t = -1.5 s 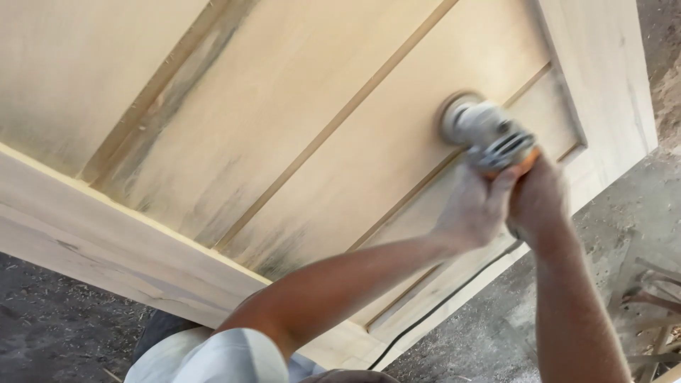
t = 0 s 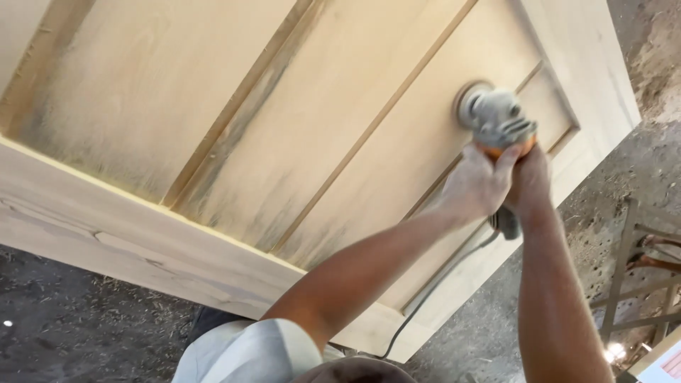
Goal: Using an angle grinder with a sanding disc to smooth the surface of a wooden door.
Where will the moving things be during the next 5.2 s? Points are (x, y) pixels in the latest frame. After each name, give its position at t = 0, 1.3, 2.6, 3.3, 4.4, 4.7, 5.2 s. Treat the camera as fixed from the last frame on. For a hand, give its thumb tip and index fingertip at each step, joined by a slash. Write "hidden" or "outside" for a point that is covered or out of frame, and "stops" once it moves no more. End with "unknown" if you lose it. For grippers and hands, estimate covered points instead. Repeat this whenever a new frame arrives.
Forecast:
orange and grey angle grinder: (504, 140) (422, 305) (420, 298) (484, 234) (574, 127) (564, 166) (421, 284)
left hand: (519, 149)/(483, 150) (433, 348)/(416, 301) (415, 309)/(418, 287) (485, 251)/(479, 230) (590, 134)/(568, 145) (581, 175)/(552, 193) (427, 300)/(431, 284)
right hand: (489, 151)/(508, 140) (413, 321)/(429, 297) (414, 318)/(429, 294) (472, 242)/(489, 227) (557, 143)/(575, 122) (542, 186)/(565, 163) (427, 295)/(436, 276)

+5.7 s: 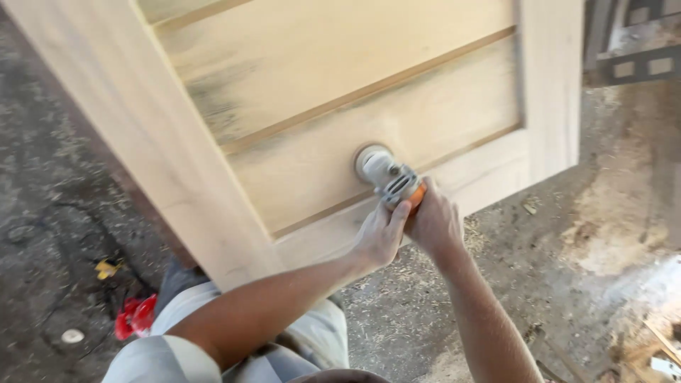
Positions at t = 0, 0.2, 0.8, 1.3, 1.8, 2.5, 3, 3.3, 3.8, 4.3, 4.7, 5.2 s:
orange and grey angle grinder: (404, 194) (466, 161) (509, 160) (366, 222) (354, 227) (400, 164) (433, 147) (501, 126) (497, 349) (498, 367) (514, 341) (532, 375)
black power cord: hidden hidden hidden hidden hidden hidden hidden hidden (346, 342) (357, 334) (349, 324) (353, 333)
left hand: (405, 203)/(405, 207) (470, 157)/(463, 155) (517, 161)/(479, 194) (357, 234)/(355, 236) (348, 239)/(352, 234) (396, 169)/(399, 164) (321, 200)/(308, 179) (340, 195)/(314, 139) (458, 147)/(449, 77) (342, 226)/(339, 195) (307, 244)/(302, 234) (296, 284)/(285, 265)
right hand: (393, 207)/(418, 193) (454, 166)/(469, 156) (487, 168)/(494, 164) (355, 230)/(370, 217) (350, 239)/(368, 225) (383, 164)/(399, 162) (412, 163)/(436, 135) (474, 138)/(498, 124) (504, 349)/(504, 323) (510, 367)/(496, 352) (526, 343)/(512, 334) (543, 381)/(534, 348)

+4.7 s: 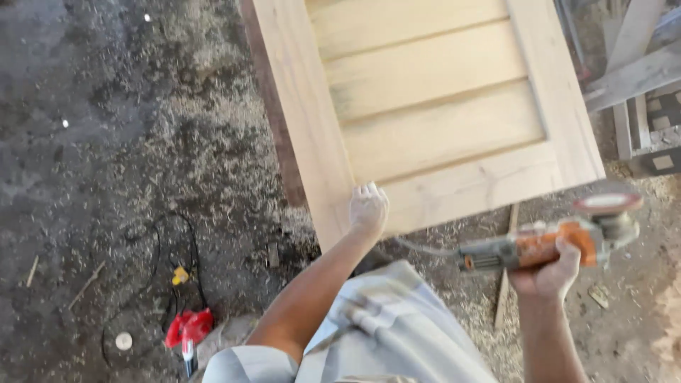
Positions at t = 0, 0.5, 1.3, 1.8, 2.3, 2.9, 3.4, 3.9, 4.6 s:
orange and grey angle grinder: (553, 243) (577, 280) (481, 101) (417, 131) (416, 147) (408, 152) (414, 151) (451, 140) (526, 121)
black power cord: (410, 245) (410, 269) (449, 235) (503, 248) (549, 255) (555, 250) (562, 249) (587, 246) (641, 239)
left hand: (379, 198)/(375, 192) (368, 220)/(363, 200) (423, 211)/(412, 197) (517, 301)/(516, 309) (540, 320)/(539, 319) (562, 316)/(561, 313) (562, 314)/(564, 310) (575, 308)/(575, 305) (610, 285)/(612, 284)
right hand: (563, 238)/(551, 239) (585, 274)/(574, 255) (492, 67)/(460, 89) (406, 135)/(403, 144) (403, 152)/(406, 155) (394, 159)/(401, 160) (401, 159)/(405, 161) (439, 148)/(441, 151) (513, 128)/(515, 130)

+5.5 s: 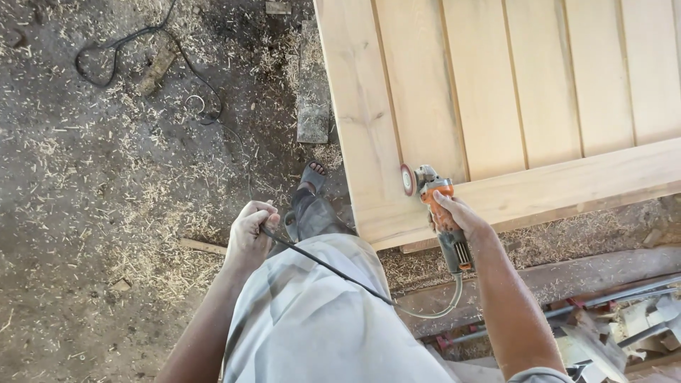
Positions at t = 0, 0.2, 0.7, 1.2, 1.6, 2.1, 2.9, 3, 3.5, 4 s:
orange and grey angle grinder: (442, 210) (444, 213) (477, 258) (447, 251) (460, 138) outside outside outside outside outside
black power cord: (319, 262) (324, 266) (392, 229) (372, 154) (373, 52) outside outside outside outside outside
left hand: (277, 214)/(275, 221) (280, 216)/(277, 224) (392, 181)/(403, 182) (383, 97)/(382, 101) outside outside outside outside outside outside
right hand: (435, 192)/(429, 205) (438, 195)/(431, 207) (498, 238)/(469, 235) (476, 251)/(437, 242) (489, 135)/(455, 129) outside outside outside outside outside

